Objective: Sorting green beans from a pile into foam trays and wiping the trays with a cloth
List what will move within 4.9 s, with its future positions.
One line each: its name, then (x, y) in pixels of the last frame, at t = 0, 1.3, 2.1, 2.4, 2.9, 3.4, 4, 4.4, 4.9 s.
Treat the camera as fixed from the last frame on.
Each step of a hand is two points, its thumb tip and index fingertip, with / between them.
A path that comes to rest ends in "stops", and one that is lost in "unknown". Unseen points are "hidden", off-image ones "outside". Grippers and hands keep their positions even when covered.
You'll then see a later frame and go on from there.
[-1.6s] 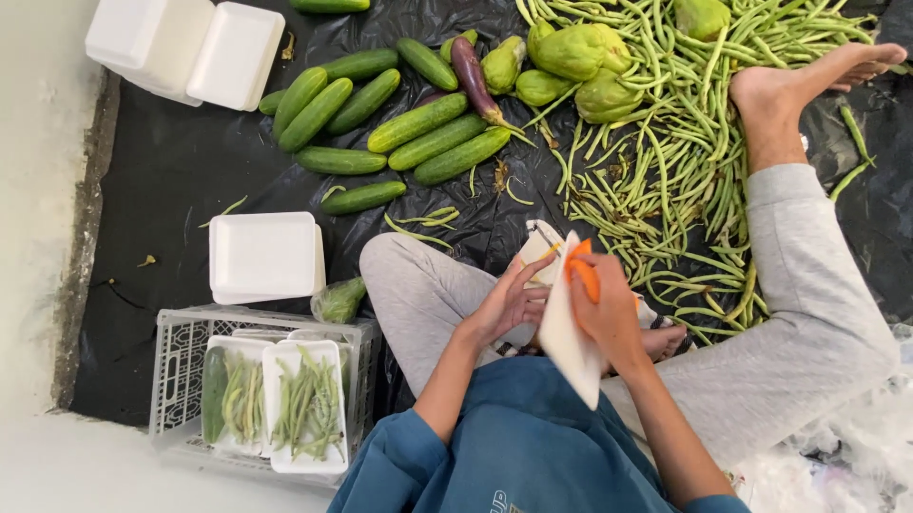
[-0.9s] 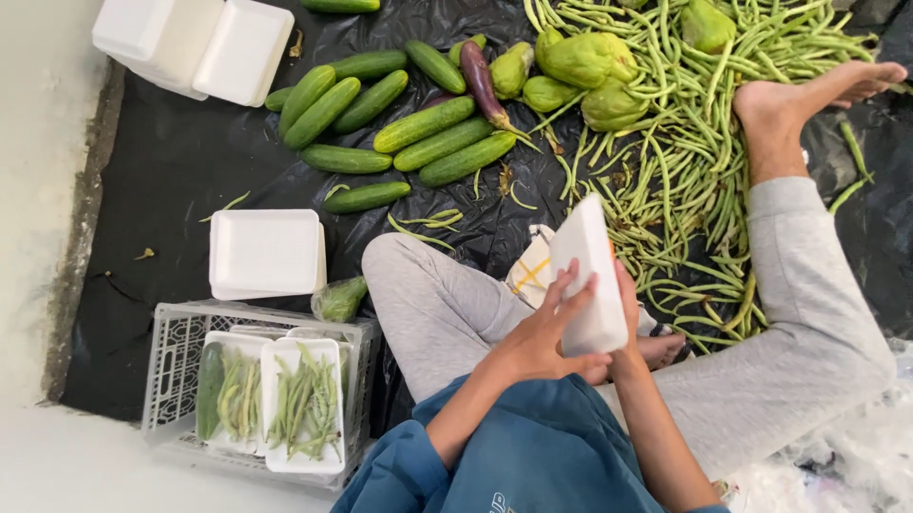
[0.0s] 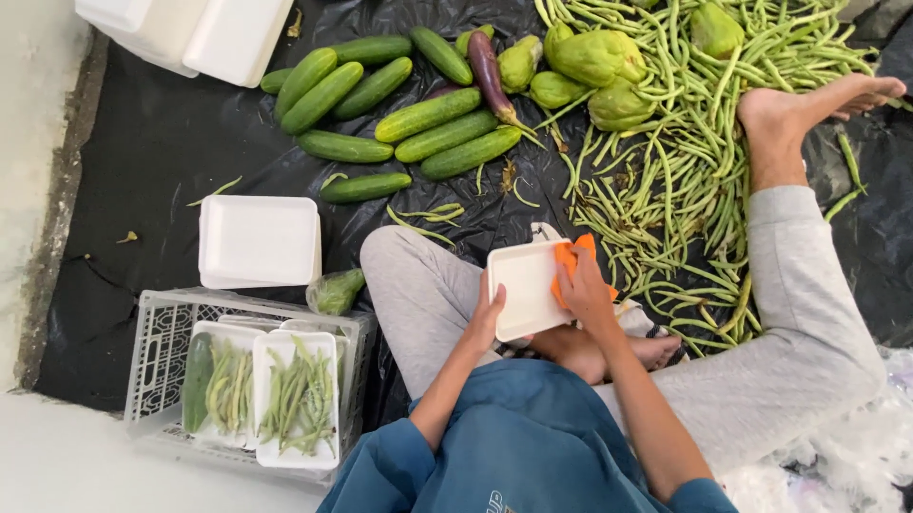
white foam tray: (531, 289) (542, 275) (536, 274) (542, 274) (537, 275) (542, 275) (542, 270) (539, 275) (546, 269)
orange cloth: (575, 268) (506, 270) (525, 268) (535, 263) (557, 264) (565, 260) (512, 276) (580, 256) (518, 275)
left hand: (502, 283)/(495, 259) (489, 270)/(488, 256) (493, 262)/(485, 252) (495, 260)/(489, 251) (494, 265)/(488, 251) (495, 270)/(493, 249) (494, 262)/(483, 256) (497, 271)/(491, 249) (495, 272)/(489, 256)
right hand: (562, 264)/(569, 247) (498, 280)/(492, 270) (512, 276)/(511, 260) (519, 275)/(519, 259) (543, 265)/(546, 250) (553, 265)/(551, 247) (504, 304)/(494, 277) (575, 265)/(573, 249) (507, 305)/(497, 272)

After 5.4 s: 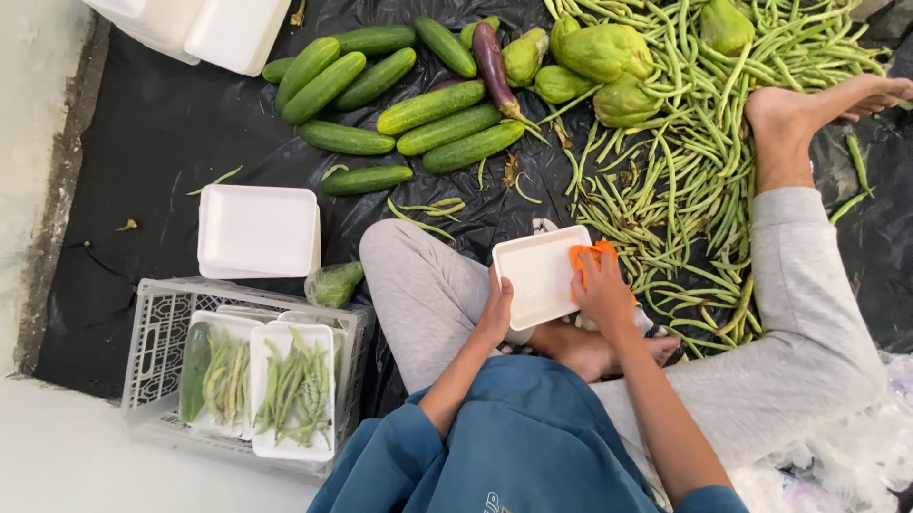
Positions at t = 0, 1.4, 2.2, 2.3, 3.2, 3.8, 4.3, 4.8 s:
white foam tray: (546, 278) (546, 271) (548, 275) (548, 276) (574, 325) (587, 349) (569, 321) (580, 341)
orange cloth: (591, 258) (537, 294) (587, 283) (576, 288) (559, 283) (585, 286) (560, 294) (574, 296)
left hand: (504, 274)/(498, 252) (499, 271)/(497, 253) (502, 273)/(501, 253) (500, 274)/(501, 254) (510, 276)/(524, 262) (509, 265)/(563, 289) (552, 255)/(540, 243) (561, 281)/(551, 267)
right hand: (581, 271)/(583, 254) (522, 285)/(536, 273) (580, 273)/(588, 265) (564, 282)/(578, 264) (540, 304)/(538, 288) (574, 287)/(584, 264) (540, 302)/(539, 286) (574, 289)/(568, 281)

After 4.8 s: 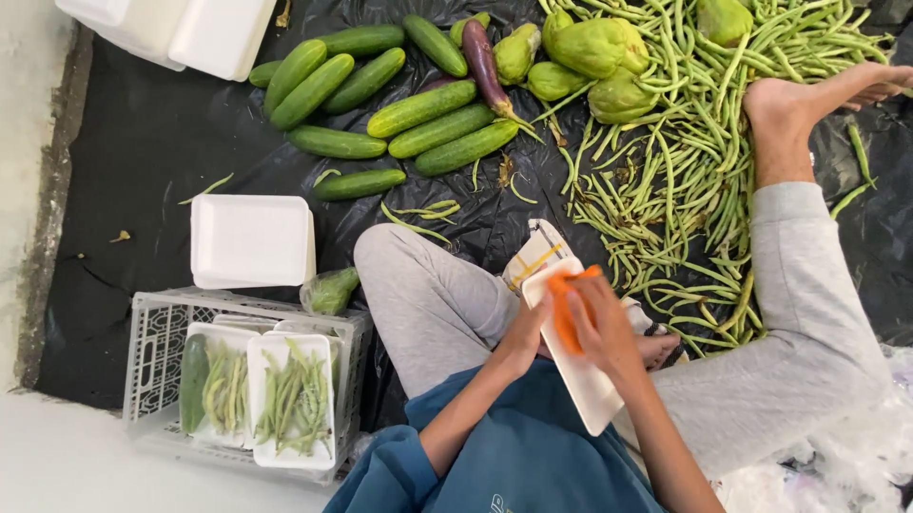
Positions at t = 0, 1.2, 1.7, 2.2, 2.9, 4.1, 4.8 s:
white foam tray: (575, 346) (558, 316) (542, 304) (535, 295) (576, 296) (547, 308) (543, 336)
orange cloth: (568, 302) (580, 281) (539, 331) (531, 318) (581, 232) (556, 285) (586, 283)
left hand: (553, 288)/(545, 272) (524, 281)/(504, 261) (496, 268)/(483, 254) (494, 247)/(470, 241) (572, 327)/(561, 261) (512, 275)/(538, 296) (515, 284)/(536, 280)
right hand: (567, 295)/(561, 287) (558, 286)/(571, 267) (531, 362)/(521, 330) (529, 353)/(510, 333) (583, 252)/(573, 235) (539, 310)/(532, 288) (568, 292)/(578, 280)

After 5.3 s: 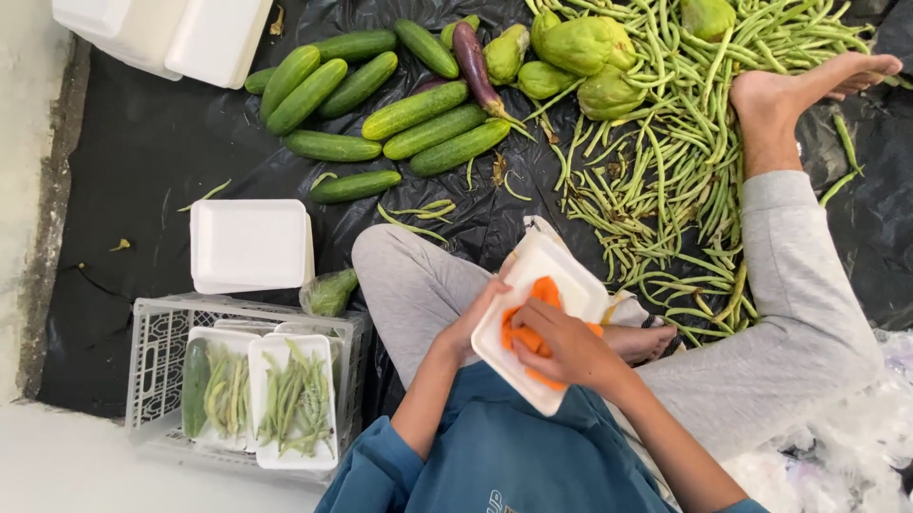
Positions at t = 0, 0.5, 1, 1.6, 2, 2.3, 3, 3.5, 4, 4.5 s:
white foam tray: (541, 323) (532, 323) (544, 326) (542, 320) (554, 320) (554, 307) (543, 299) (533, 304) (553, 314) (533, 286)
orange cloth: (534, 325) (568, 297) (534, 303) (523, 324) (561, 284) (545, 303) (538, 312) (562, 285) (551, 290) (536, 318)
left hand: (505, 282)/(519, 248) (511, 289)/(527, 253) (509, 271)/(536, 274) (505, 290)/(512, 254) (513, 282)/(529, 251) (523, 290)/(523, 251) (513, 290)/(514, 248) (512, 291)/(520, 249) (517, 296)/(523, 261) (501, 276)/(506, 240)
right hand: (514, 347)/(517, 331) (551, 309)/(558, 289) (516, 321)/(518, 303) (506, 338)/(507, 326) (550, 278)/(549, 264) (525, 309)/(526, 295) (515, 327)/(514, 316) (546, 291)/(549, 278) (533, 297)/(535, 281) (514, 324)/(512, 316)

